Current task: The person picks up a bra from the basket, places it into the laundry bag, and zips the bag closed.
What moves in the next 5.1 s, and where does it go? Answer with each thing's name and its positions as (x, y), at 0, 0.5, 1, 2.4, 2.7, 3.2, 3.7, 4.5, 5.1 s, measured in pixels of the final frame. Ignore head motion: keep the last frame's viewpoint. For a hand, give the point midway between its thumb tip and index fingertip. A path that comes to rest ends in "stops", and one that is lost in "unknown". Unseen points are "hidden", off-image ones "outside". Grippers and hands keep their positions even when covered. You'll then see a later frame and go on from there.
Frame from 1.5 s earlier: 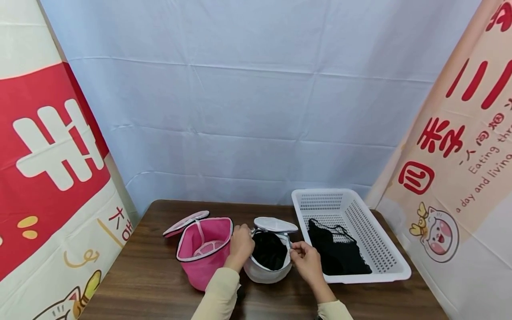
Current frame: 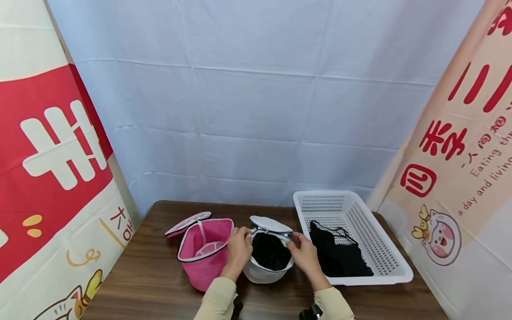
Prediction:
right hand: (297, 236) (294, 229) (292, 227) (292, 216) (288, 217) (289, 216) (293, 217) (296, 218) (297, 224)

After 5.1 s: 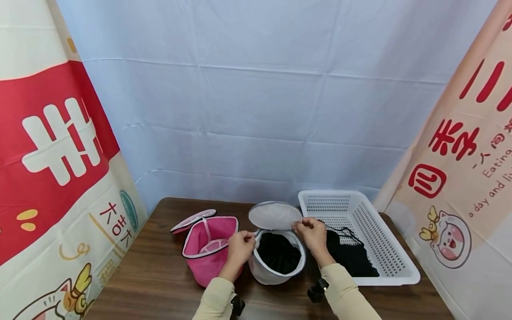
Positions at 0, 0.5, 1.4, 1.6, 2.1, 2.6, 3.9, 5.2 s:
left hand: (260, 237) (259, 238) (259, 236) (258, 237) (259, 235) (260, 238) (255, 237) (270, 228)
right hand: (302, 223) (302, 226) (309, 229) (310, 231) (305, 236) (304, 233) (295, 233) (293, 228)

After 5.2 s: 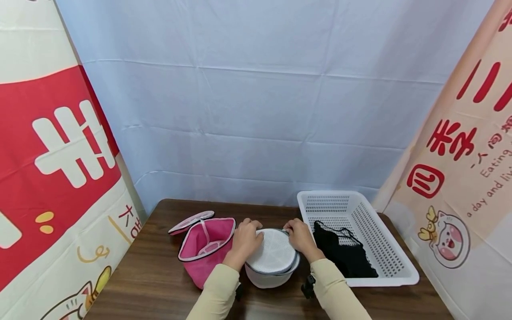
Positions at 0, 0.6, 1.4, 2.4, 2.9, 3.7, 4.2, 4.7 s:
white mesh laundry bag: (271, 258) (272, 258) (272, 259) (272, 257) (273, 256) (270, 249) stops
left hand: (269, 229) (276, 227) (274, 231) (267, 227) (262, 227) (258, 225) (268, 219) (283, 220)

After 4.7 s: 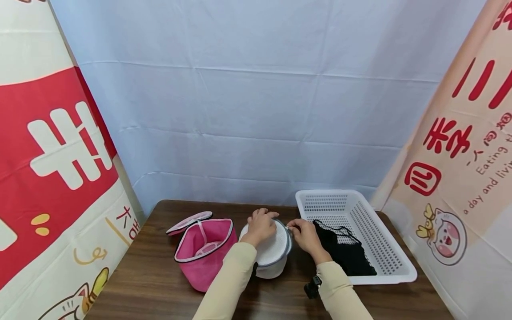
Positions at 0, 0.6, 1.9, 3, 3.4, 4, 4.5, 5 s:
left hand: (281, 219) (279, 224) (268, 225) (257, 225) (264, 218) (285, 224) (283, 228) (281, 228)
right hand: (295, 227) (294, 228) (297, 232) (300, 237) (300, 235) (298, 234) stops

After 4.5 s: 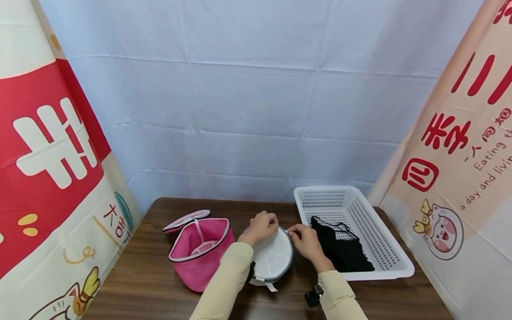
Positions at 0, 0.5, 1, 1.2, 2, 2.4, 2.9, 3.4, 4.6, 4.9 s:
left hand: (282, 225) (279, 224) (270, 222) (266, 222) (258, 222) (268, 218) (284, 224) (284, 226) (273, 222) (269, 220)

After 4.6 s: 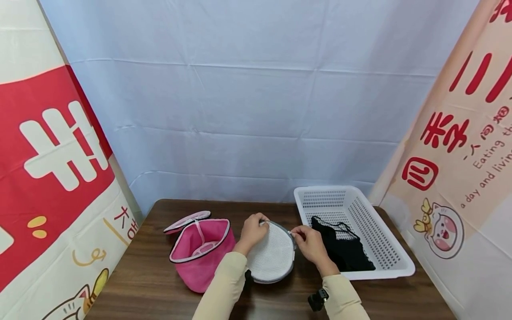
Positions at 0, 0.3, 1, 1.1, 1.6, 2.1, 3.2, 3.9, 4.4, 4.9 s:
black bra with thin straps: (344, 251) (344, 251) (344, 251) (344, 251) (344, 251) (344, 251) (334, 252) (332, 249) stops
left hand: (274, 222) (269, 220) (266, 221) (267, 219) (268, 220) (267, 223) (252, 228) (232, 231) (213, 231) (199, 233)
right hand: (299, 234) (302, 233) (305, 231) (305, 231) (306, 233) (308, 234) (324, 231) (330, 230) (332, 231) (334, 229)

